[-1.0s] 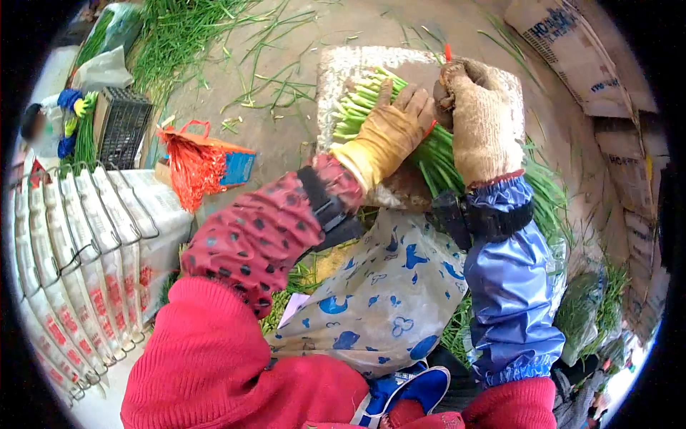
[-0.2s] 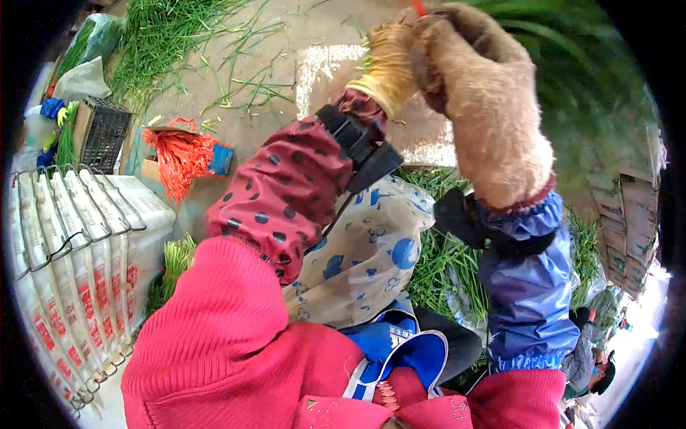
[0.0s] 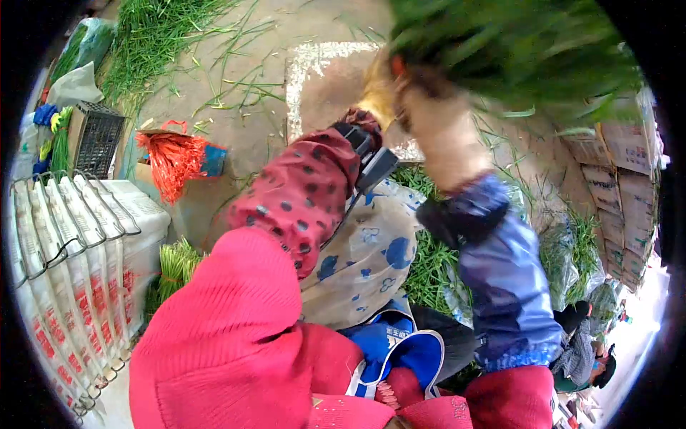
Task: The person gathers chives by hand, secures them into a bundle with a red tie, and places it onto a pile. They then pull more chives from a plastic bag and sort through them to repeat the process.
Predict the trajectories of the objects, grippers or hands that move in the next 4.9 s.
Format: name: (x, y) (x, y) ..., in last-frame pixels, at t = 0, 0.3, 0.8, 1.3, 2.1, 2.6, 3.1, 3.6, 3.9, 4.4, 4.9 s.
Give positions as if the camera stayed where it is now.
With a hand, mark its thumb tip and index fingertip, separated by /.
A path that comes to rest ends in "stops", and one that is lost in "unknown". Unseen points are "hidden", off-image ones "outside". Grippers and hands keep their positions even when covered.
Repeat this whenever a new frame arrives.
chive bundle with red tie: (482, 51) (491, 70) (535, 181) outside outside outside outside outside outside hidden hidden
left hand: (410, 70)/(403, 55) (384, 77)/(382, 61) (462, 106)/(480, 95) (505, 419)/outside (494, 387)/(501, 398) (513, 306)/(527, 308) (462, 398)/(467, 398) outside outside outside/(456, 423) (486, 308)/(498, 283)
right hand: (406, 70)/(399, 72) (437, 76)/(427, 73) (569, 274)/(567, 244) outside outside outside outside outside outside (503, 386)/(505, 379) (484, 332)/(482, 328)

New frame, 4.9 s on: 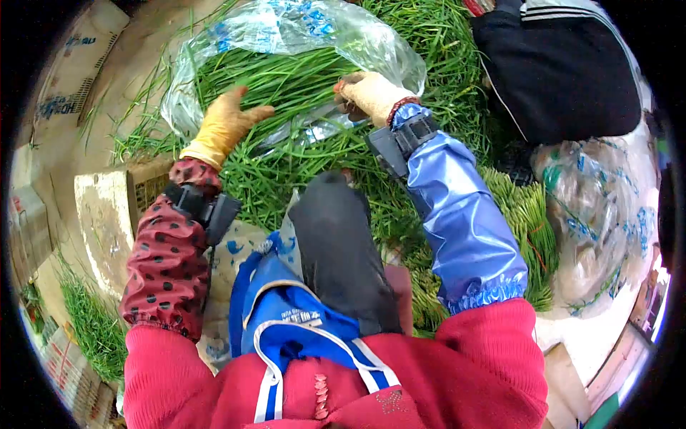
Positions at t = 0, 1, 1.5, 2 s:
clear plastic bag with blue print holding chives: (292, 73) (325, 34) stops
handful of loose chives: hidden (322, 49) (296, 41) (321, 43)
left hand: (270, 110)/(243, 87) (330, 69)/(335, 31) (297, 45)/(291, 30) (318, 72)/(311, 30)
right hand: (342, 95)/(340, 94) (395, 3)/outside (378, 29)/(376, 32) (318, 31)/(355, 21)

